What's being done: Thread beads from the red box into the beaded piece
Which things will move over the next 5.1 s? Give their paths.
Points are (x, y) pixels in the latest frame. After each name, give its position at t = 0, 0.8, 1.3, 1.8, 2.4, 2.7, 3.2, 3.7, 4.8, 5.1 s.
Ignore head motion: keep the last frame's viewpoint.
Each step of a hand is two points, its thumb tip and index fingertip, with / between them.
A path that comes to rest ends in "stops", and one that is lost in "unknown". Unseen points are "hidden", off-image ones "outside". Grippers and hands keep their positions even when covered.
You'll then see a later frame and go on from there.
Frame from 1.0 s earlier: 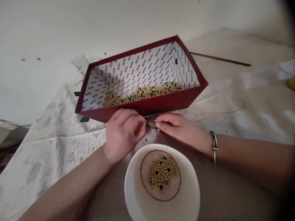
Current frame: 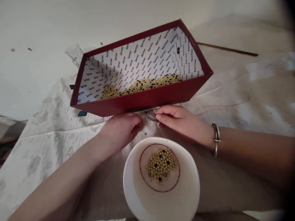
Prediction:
left hand: (136, 128)/(137, 129) (150, 127)/(153, 122) (147, 123)/(150, 119) (148, 120)/(148, 118) (148, 121)/(148, 120) (149, 123)/(150, 122) (145, 120)/(146, 120) (147, 122)/(148, 120) (148, 122)/(151, 118) (148, 123)/(151, 120)

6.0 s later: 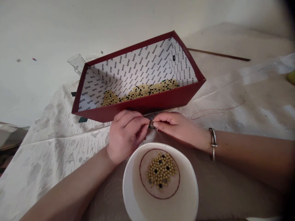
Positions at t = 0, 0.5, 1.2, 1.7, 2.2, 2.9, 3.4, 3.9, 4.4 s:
left hand: (146, 127)/(148, 122) (145, 126)/(147, 125) (148, 128)/(149, 126) (148, 128)/(149, 125) (148, 129)/(148, 126) (147, 152)/(149, 151) (130, 125)/(136, 121) (135, 125)/(133, 126) (147, 130)/(152, 124)

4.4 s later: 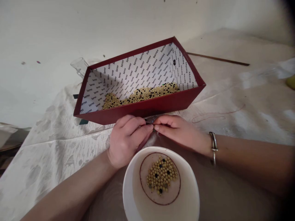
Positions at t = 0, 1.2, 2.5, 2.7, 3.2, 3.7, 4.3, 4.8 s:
left hand: (148, 134)/(153, 128) (146, 129)/(148, 128) (144, 128)/(146, 128) (144, 129)/(147, 129) (145, 129)/(147, 129) (147, 129)/(148, 128) stops

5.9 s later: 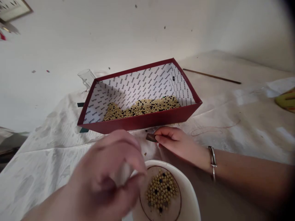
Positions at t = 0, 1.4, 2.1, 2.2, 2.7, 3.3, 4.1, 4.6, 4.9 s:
left hand: (137, 168)/(141, 170) (143, 137)/(142, 136) (145, 140)/(147, 134) (147, 142)/(151, 137) (148, 141)/(151, 136) (148, 141)/(150, 139) (147, 140)/(148, 140) (148, 140)/(149, 138) (150, 141)/(150, 139)

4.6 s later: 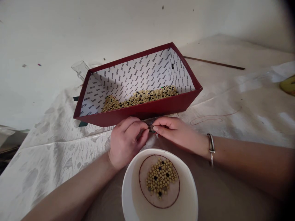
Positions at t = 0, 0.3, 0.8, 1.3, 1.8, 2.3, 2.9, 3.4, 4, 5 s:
left hand: (146, 131)/(147, 129) (148, 132)/(148, 129) (147, 131)/(149, 129) (148, 132)/(151, 128) (147, 132)/(149, 128) (144, 131)/(146, 129) (143, 130)/(145, 128) (137, 155)/(139, 157) (127, 132)/(127, 134) (148, 134)/(150, 130)

